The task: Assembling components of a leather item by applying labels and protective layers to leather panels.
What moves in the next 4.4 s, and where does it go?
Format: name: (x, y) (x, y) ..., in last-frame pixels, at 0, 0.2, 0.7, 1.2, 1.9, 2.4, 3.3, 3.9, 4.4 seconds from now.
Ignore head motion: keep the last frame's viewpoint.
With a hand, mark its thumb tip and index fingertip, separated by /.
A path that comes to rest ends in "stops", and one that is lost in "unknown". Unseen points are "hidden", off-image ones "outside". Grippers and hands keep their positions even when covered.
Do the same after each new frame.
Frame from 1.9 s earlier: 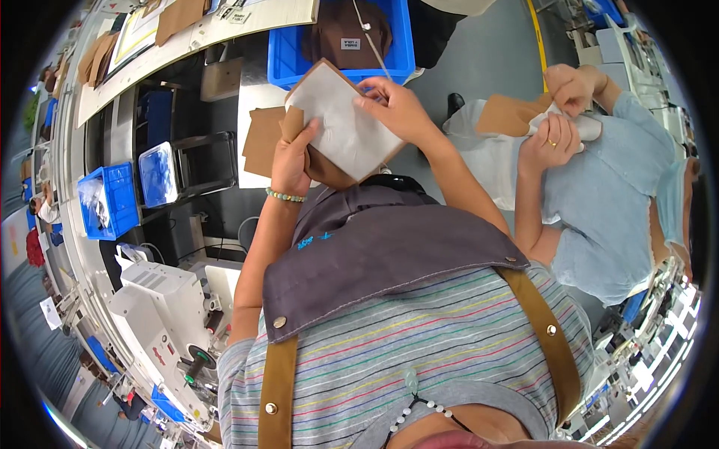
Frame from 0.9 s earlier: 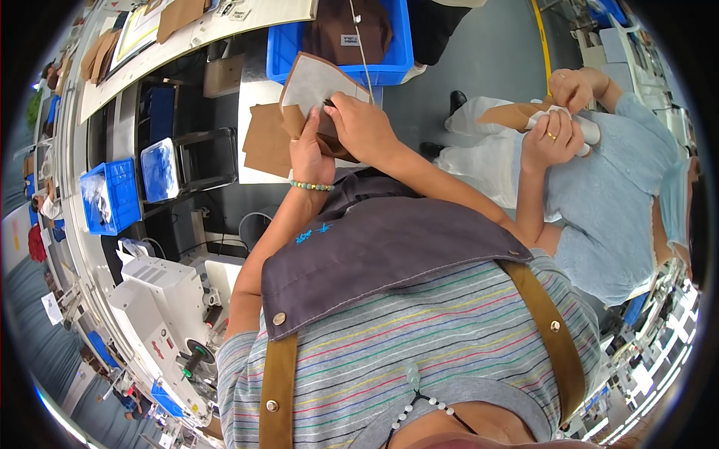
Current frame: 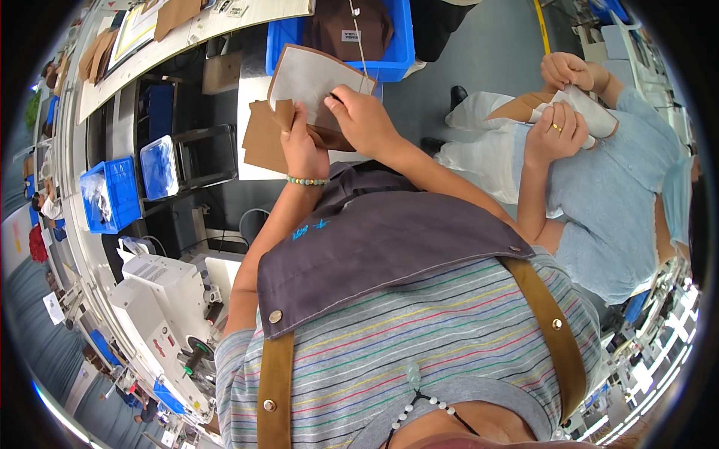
black thread snips: (334, 98) (320, 112) (315, 113) (315, 114) (342, 94) (359, 81) (338, 112) (339, 112) (344, 108)
left hand: (298, 104)/(302, 97) (300, 104)/(306, 100) (297, 106)/(301, 100) (299, 108)/(305, 104) (301, 110)/(308, 104) (310, 104)/(315, 95) (320, 106)/(323, 105) (321, 107)/(330, 108) (326, 107)/(327, 106)
right hand: (332, 99)/(338, 104) (322, 117)/(332, 118) (317, 119)/(328, 120) (317, 122)/(330, 122) (321, 120)/(327, 121) (332, 91)/(338, 75) (339, 120)/(355, 122) (340, 119)/(354, 119) (344, 115)/(356, 116)

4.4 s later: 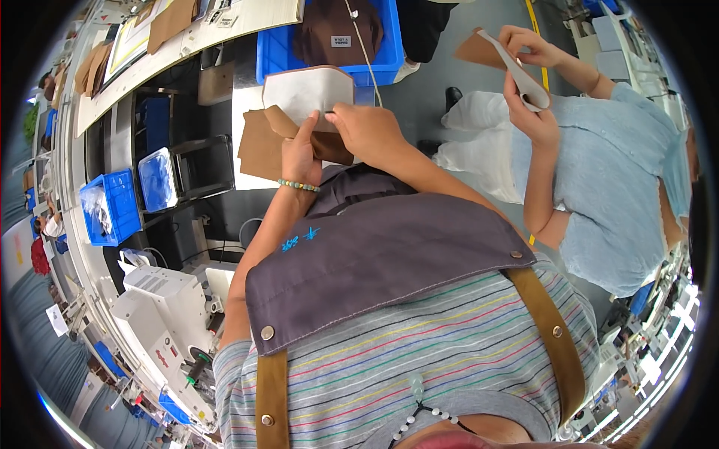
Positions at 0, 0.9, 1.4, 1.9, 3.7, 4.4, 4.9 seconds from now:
brown leather panel with white backing: (307, 112) (301, 115) (299, 112) (302, 115) (306, 162) (305, 163) (308, 153)
black thread snips: (330, 113) (332, 108) (331, 105) hidden (313, 143) (308, 146) (314, 142)
left hand: (312, 113)/(314, 112) (317, 123)/(310, 116) (318, 121)/(311, 117) (325, 121)/(315, 116) (293, 148)/(300, 157) (290, 147)/(299, 150) (302, 155)/(304, 160)
right hand: (330, 120)/(343, 121) (334, 115)/(341, 114) (336, 114)/(340, 110) (339, 109)/(342, 112) (310, 148)/(317, 142) (304, 150)/(306, 147) (312, 143)/(316, 140)

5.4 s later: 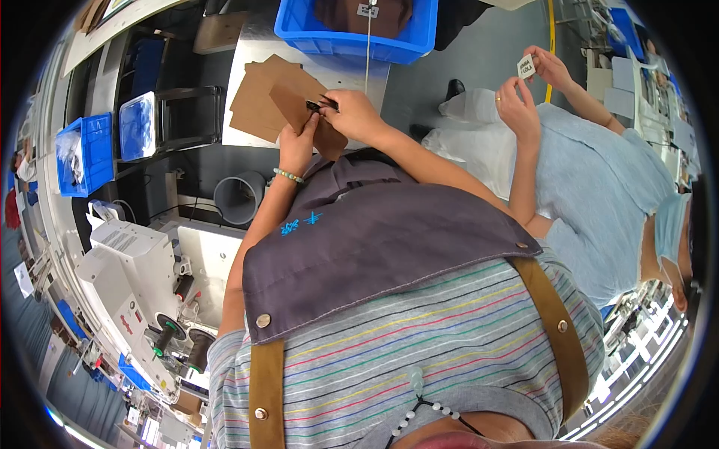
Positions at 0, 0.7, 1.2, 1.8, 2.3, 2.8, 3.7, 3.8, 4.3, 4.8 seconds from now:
brown leather panel with white backing: (307, 117) (312, 129) (306, 131) (300, 118) (301, 115) (300, 115) (311, 127) (306, 118) (307, 107) (318, 117)
black thread snips: (328, 102) (320, 113) (327, 114) (319, 104) (321, 112) (333, 104) (352, 93) (347, 94) (337, 102) (342, 95)
small black-and-white brand label: (312, 107) (304, 116) (322, 123) (299, 102) (305, 100) (304, 104) (332, 106) (329, 105) (325, 111) hidden
left hand: (312, 114)/(313, 115) (304, 124)/(305, 118) (312, 138)/(307, 130) (303, 124)/(300, 113) (309, 122)/(305, 112) (310, 123)/(304, 112) (296, 131)/(298, 126) (297, 129)/(299, 120) (329, 118)/(315, 117) (305, 104)/(313, 120)
right hand: (323, 111)/(326, 106) (311, 120)/(322, 116) (326, 119)/(326, 115) (318, 114)/(330, 116) (318, 117)/(330, 119) (315, 111)/(325, 124) (343, 98)/(346, 96) (335, 106)/(340, 103) (324, 116)/(325, 108) (325, 103)/(331, 100)

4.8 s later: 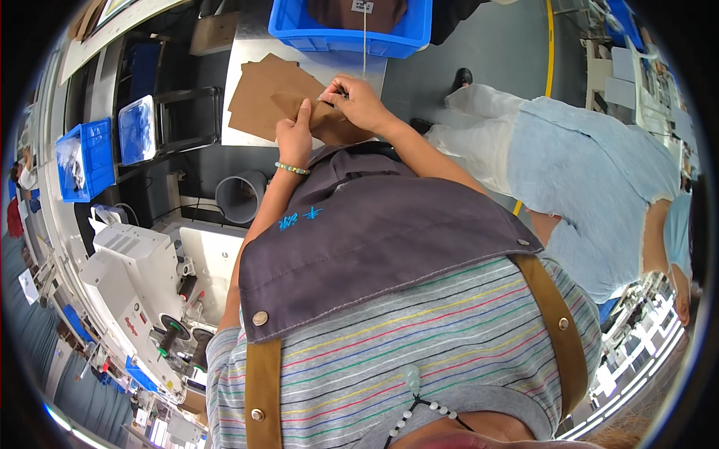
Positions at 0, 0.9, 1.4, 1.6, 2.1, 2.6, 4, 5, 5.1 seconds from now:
brown leather panel with white backing: (317, 114) (316, 89) (315, 85) (315, 82) (316, 84) (317, 87) (318, 96) (328, 102) (336, 87)
black thread snips: (340, 92) (351, 97) (359, 101) (360, 99) (361, 99) (343, 80) (367, 102) (343, 92) (363, 67)
left hand: (304, 102)/(313, 118) (322, 89)/(322, 92) (330, 87)/(328, 84) (332, 87)/(331, 85) (329, 89)/(329, 82) (328, 85)/(325, 82) (332, 91)/(322, 100) (320, 92)/(317, 88) (313, 92)/(317, 84)
right hand: (323, 100)/(329, 98) (343, 82)/(334, 101) (344, 79)/(337, 97) (345, 80)/(342, 96) (345, 79)/(342, 98) (350, 75)/(345, 91) (347, 83)/(352, 103) (339, 81)/(342, 81) (350, 68)/(350, 73)

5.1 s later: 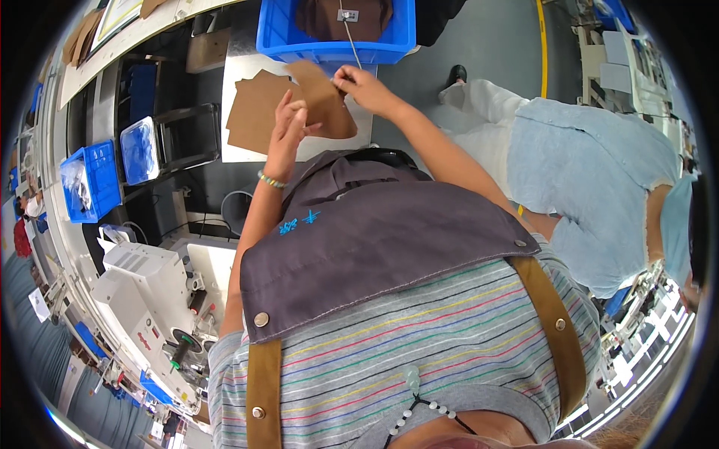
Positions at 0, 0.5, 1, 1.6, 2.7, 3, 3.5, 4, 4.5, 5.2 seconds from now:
brown leather panel with white backing: (321, 101) (327, 90) (322, 87) (313, 83) (309, 86) (303, 84) (307, 82) (313, 89) (313, 89) (304, 118)
black thread snips: (346, 79) (387, 72) (429, 69) (337, 77) (358, 70) (337, 87) (337, 86) (336, 88) (335, 92) (333, 97)
left hand: (298, 109)/(302, 100) (308, 90)/(283, 67) (314, 89)/(312, 80) (324, 85)/(324, 81) (318, 82)/(313, 75) (309, 82)/(304, 75) (311, 82)/(308, 78) (315, 86)/(318, 83) (316, 86)/(319, 82) (303, 110)/(301, 105)
right hand: (333, 81)/(334, 86) (339, 78)/(319, 86) (430, 44)/(411, 50) (341, 85)/(346, 82) (354, 75)/(356, 79) (339, 94)/(344, 91) (339, 96)/(347, 92) (340, 97)/(347, 93) (345, 90)/(352, 89) (322, 121)/(313, 98)

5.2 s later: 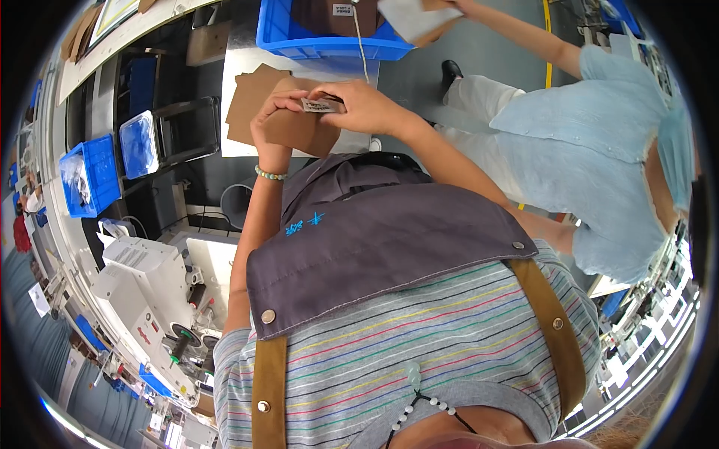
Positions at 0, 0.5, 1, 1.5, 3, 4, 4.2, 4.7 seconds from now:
brown leather panel with white backing: (303, 119) (310, 117) (304, 124) (291, 136) (273, 102) (269, 108) stops
black thread snips: (333, 99) (320, 95) (338, 74) (315, 101) (353, 77) (325, 29) (331, 27) hidden
small black-and-white brand label: (319, 106) (312, 102) (325, 86) (308, 105) (343, 87) hidden hidden hidden
left hand: (301, 112)/(300, 107) (292, 105)/(297, 106) (286, 118)/(290, 128) (282, 128)/(286, 125) (253, 117)/(256, 115) (254, 143)/(248, 140) (255, 145)/(250, 141) (275, 146)/(274, 142)
right hand: (321, 123)/(313, 99) (314, 100)/(317, 100) (321, 75)/(323, 78) (306, 113)/(306, 110) (347, 82)/(346, 80) (325, 23)/(327, 17) (336, 33)/(334, 22) (345, 13)/(344, 9)

